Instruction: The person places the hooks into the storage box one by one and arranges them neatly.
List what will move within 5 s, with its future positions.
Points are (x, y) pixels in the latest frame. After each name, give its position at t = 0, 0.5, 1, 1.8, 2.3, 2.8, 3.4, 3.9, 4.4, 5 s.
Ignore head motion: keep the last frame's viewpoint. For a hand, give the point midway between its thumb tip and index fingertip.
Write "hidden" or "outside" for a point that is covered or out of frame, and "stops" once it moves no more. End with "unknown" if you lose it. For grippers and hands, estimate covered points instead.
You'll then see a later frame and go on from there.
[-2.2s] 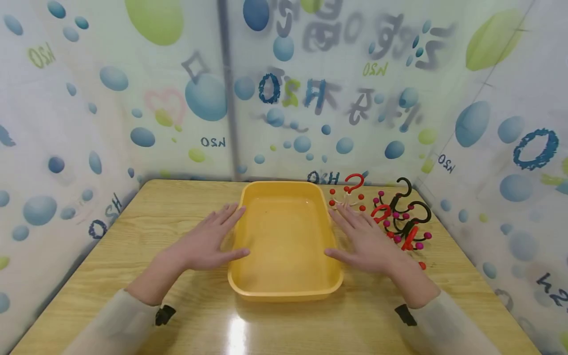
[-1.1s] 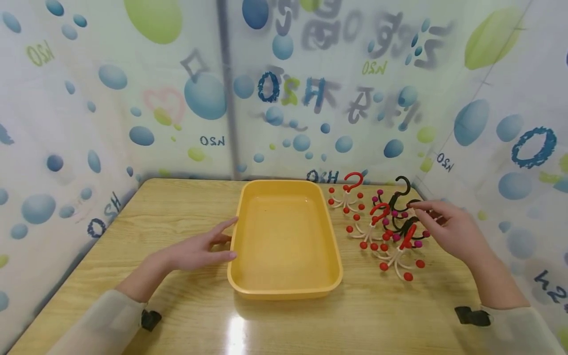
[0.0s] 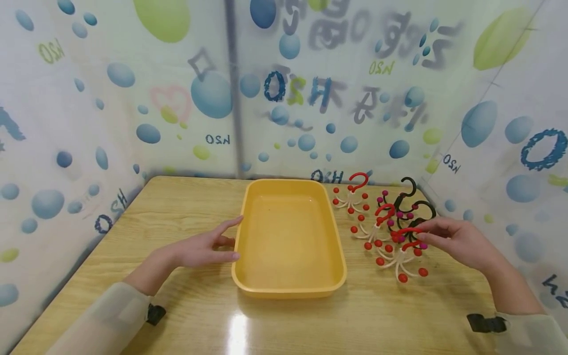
cream claw hook with red top and tips: (400, 252) (397, 243) (357, 221) (291, 206) (276, 204) stops
right hand: (413, 233) (412, 222) (368, 197) (291, 186) (275, 185) (274, 186) (276, 187) (277, 183) (321, 184) (384, 200)

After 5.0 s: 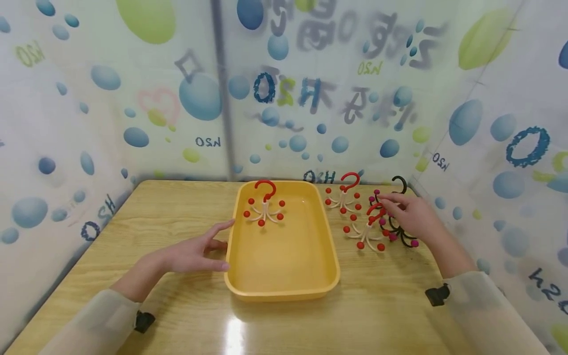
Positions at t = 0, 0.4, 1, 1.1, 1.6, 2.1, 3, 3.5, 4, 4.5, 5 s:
cream claw hook with red top and tips: (367, 227) (366, 228) (367, 228) (366, 228) (364, 227) (358, 220) (302, 200) (296, 199) (293, 204) stops
right hand: (375, 200) (376, 207) (379, 209) (379, 209) (376, 208) (370, 199) (308, 176) (298, 179) (297, 186) stops

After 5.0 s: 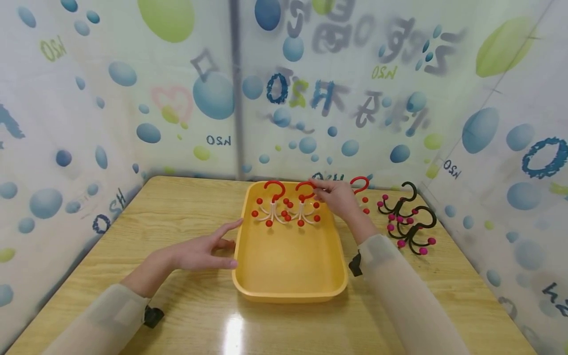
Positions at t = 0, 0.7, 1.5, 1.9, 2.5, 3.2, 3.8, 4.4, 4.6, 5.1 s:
black claw hook with pink tips: (414, 230) (414, 230) (414, 230) (414, 230) (415, 232) (409, 242) (376, 233) (325, 222) (309, 223) (282, 223)
right hand: (307, 186) (340, 184) (422, 206) (427, 213) (427, 216) (422, 222) (391, 212) (333, 200) (315, 206) (285, 205)

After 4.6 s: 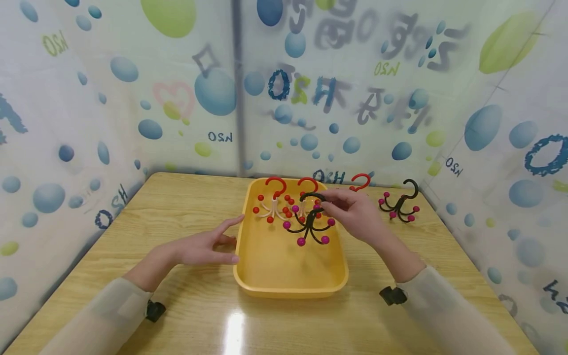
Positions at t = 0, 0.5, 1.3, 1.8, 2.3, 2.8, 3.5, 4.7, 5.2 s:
black claw hook with pink tips: (310, 219) (283, 219) (272, 222) stops
right hand: (316, 202) (286, 202) (276, 207) (276, 206) (292, 205) (334, 211) (377, 220) (410, 183) (411, 184)

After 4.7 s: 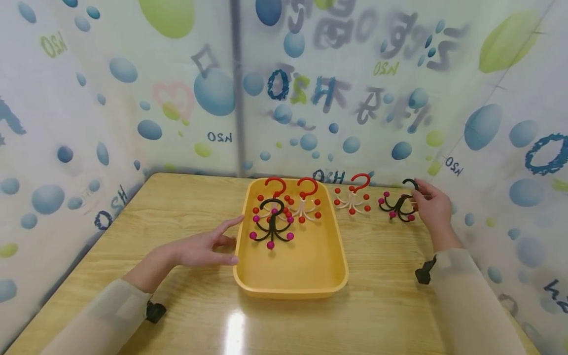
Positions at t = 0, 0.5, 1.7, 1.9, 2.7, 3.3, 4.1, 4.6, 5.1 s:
black claw hook with pink tips: (400, 202) (399, 203) (400, 216) (390, 217) (331, 214) (310, 219) (308, 227) stops
right hand: (410, 183) (411, 184) (416, 194) (405, 195) (342, 191) (314, 197) (312, 206) (318, 206) (319, 207)

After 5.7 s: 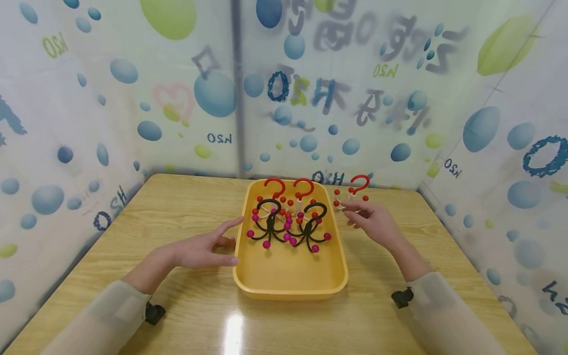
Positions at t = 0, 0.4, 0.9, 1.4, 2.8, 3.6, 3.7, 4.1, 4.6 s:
cream claw hook with red top and tips: (351, 197) (351, 197) (351, 197) (350, 197) (369, 218) (351, 235) (342, 236) (308, 246) (288, 250)
right hand: (338, 209) (358, 200) (362, 178) (360, 179) (381, 197) (366, 211) (357, 212) (316, 220) (290, 229)

